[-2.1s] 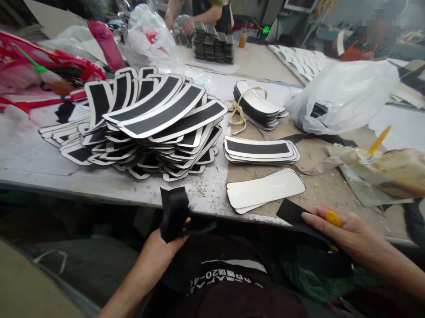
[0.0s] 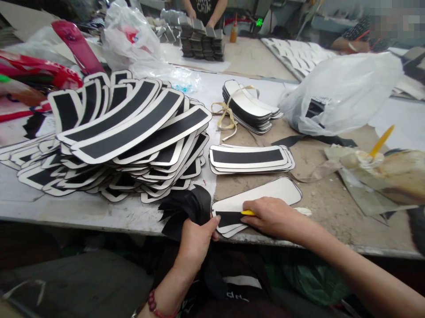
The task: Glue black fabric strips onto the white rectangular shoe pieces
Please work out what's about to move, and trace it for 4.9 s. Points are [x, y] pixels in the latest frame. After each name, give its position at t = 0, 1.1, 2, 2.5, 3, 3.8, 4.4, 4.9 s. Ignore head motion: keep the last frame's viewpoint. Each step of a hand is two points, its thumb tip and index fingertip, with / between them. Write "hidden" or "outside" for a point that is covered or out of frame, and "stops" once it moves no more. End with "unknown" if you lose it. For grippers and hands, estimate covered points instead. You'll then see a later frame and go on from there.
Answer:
bundle of black fabric strips: [189, 208] [189, 203] [191, 204] [189, 205] [182, 208] [172, 209] [169, 213] [169, 215]
yellow-handled glue brush: [254, 213] [286, 190] [291, 187] [313, 191] [305, 199] [326, 241] [324, 245] [318, 257]
black fabric strip: [243, 218] [242, 209] [243, 209] [246, 208] [240, 210] [242, 214] [246, 218] [250, 222]
white rectangular shoe piece: [255, 205] [244, 211] [244, 210] [246, 208] [240, 211] [243, 215] [247, 219] [253, 224]
left hand: [221, 215]/[217, 224] [218, 217]/[213, 236] [219, 217]/[212, 238] [218, 217]/[211, 225] [209, 221]/[201, 221] [199, 222]/[193, 224] [196, 225]/[191, 204] [194, 231]/[198, 213]
right hand: [246, 219]/[251, 219] [272, 191]/[278, 192] [273, 192]/[283, 189] [300, 186]/[302, 194] [288, 190]/[291, 199] [294, 204]/[306, 217] [293, 211]/[301, 220] [307, 216]/[313, 228]

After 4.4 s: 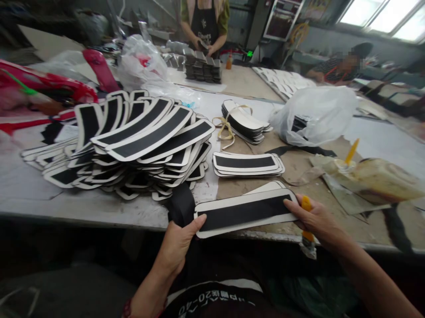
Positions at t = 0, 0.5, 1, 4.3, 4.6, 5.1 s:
bundle of black fabric strips: [181, 206] [181, 207] [183, 204] [202, 198] stops
yellow-handled glue brush: [307, 228] [303, 238] [302, 230] hidden [260, 211] [281, 208]
black fabric strip: [244, 212] [249, 214] [244, 211] [241, 161] stops
white rectangular shoe piece: [245, 213] [251, 216] [245, 212] [242, 162] stops
white rectangular shoe piece: [267, 188] [267, 188] [267, 188] [255, 207] [252, 208] [248, 210]
left hand: [205, 213]/[197, 200] [203, 218]/[204, 207] [206, 209]/[199, 197] [221, 210]/[217, 224] [220, 211]/[217, 225] [216, 214]/[213, 230]
right hand: [282, 203]/[290, 211] [293, 205]/[298, 215] [283, 205]/[294, 218] unknown

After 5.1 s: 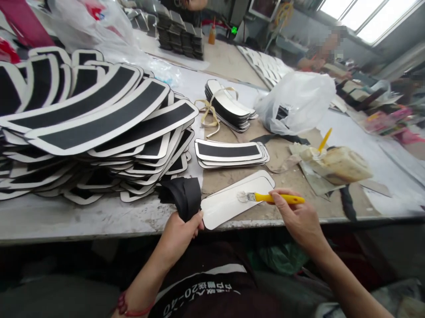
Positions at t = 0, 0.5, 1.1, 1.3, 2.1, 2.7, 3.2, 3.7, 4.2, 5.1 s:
bundle of black fabric strips: [183, 196] [183, 196] [182, 198] [183, 198] [183, 198] [182, 198] [182, 197] [178, 197] [173, 223] [163, 222]
yellow-handled glue brush: [270, 199] [291, 195] [269, 208] [258, 222] [263, 203] [258, 228] [292, 196] [270, 217] [219, 236] [287, 206]
black fabric strip: hidden hidden hidden hidden hidden hidden hidden hidden [181, 213] [274, 210]
left hand: [203, 210]/[200, 228] [205, 211]/[201, 229] [206, 212]/[202, 229] [205, 212]/[202, 229] [203, 212]/[201, 229] [206, 211]/[202, 228] [205, 211]/[202, 228] [205, 210]/[201, 217] [201, 233]/[196, 257] [198, 230]/[193, 226]
right hand: [274, 195]/[271, 195] [289, 197]/[285, 193] [268, 212]/[260, 207] [260, 226]/[251, 221] [268, 201]/[263, 201] [260, 231]/[252, 225] [291, 200]/[287, 195] [272, 221]/[263, 213] [186, 226]/[200, 227] [265, 210]/[270, 214]

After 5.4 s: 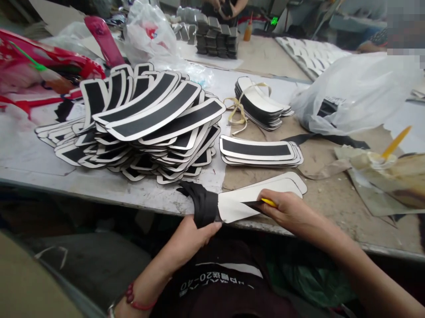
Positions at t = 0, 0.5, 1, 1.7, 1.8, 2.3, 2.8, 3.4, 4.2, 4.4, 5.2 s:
bundle of black fabric strips: [203, 204] [192, 193] [198, 190] [198, 190] [198, 190] [197, 190] [200, 191] [202, 192] [202, 192] [202, 192] [192, 196]
yellow-handled glue brush: [271, 203] [249, 201] [241, 199] [242, 199] [243, 199] [239, 200] [264, 197] [299, 187] [300, 184] [314, 184] [327, 228]
white rectangular shoe piece: [259, 200] [255, 194] [254, 192] [255, 192] [255, 193] [255, 194] [254, 198] [252, 202] [251, 203] [255, 203] [260, 208]
black fabric strip: [263, 209] [246, 212] [244, 212] [244, 213] [244, 213] [242, 214] [250, 211] [245, 205] [245, 206] [248, 205] [258, 207]
left hand: [220, 224]/[214, 229] [216, 206]/[214, 210] [222, 207]/[217, 213] stops
right hand: [258, 206]/[262, 211] [237, 205]/[249, 214] [234, 206]/[242, 209] [236, 205]/[241, 207] [236, 205]/[241, 207] [233, 205]/[238, 206] [256, 203]/[262, 205] [285, 188]/[290, 189] [288, 188]/[295, 186] [302, 184]/[306, 187] [299, 199]/[312, 209]

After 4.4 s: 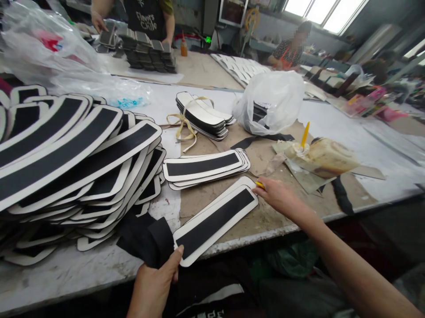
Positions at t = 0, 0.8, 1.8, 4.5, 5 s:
bundle of black fabric strips: [149, 241] [130, 258] [115, 257] hidden hidden
yellow-handled glue brush: [262, 186] [277, 231] [271, 245] [320, 136] [325, 142]
white rectangular shoe piece: [216, 225] [222, 229] [214, 233] [206, 168] [206, 168]
black fabric strip: [215, 223] [220, 229] [213, 230] [206, 168] [206, 168]
left hand: [180, 243]/[170, 279] [165, 266]/[161, 270] [151, 262]/[153, 255] unknown
right hand: [253, 189]/[258, 190] [250, 210]/[264, 214] [255, 216]/[262, 221] [317, 131]/[315, 133] [322, 138]/[320, 139]

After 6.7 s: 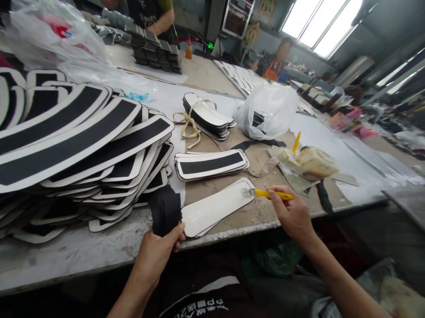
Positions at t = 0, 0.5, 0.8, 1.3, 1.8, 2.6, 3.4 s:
bundle of black fabric strips: [165, 210] [165, 211] [165, 212] [164, 211] [166, 211] [161, 258] [161, 268]
yellow-handled glue brush: [268, 193] [265, 196] [236, 220] [252, 204] [274, 200] [205, 270] [217, 251]
white rectangular shoe piece: [218, 208] [218, 209] [219, 208] [217, 208] [220, 208] [221, 222] [221, 222]
black fabric strip: hidden hidden hidden hidden hidden [167, 244] [199, 235]
left hand: [186, 222]/[183, 233] [186, 222]/[183, 239] [186, 223]/[184, 237] [185, 223]/[182, 234] [187, 224]/[184, 236] [190, 263]/[188, 288] [184, 274]/[199, 289]
right hand: [272, 193]/[269, 192] [264, 199]/[261, 194] [243, 222]/[236, 218] [257, 205]/[255, 202] [275, 204]/[272, 198] [166, 257]/[183, 258] [203, 223]/[206, 229]

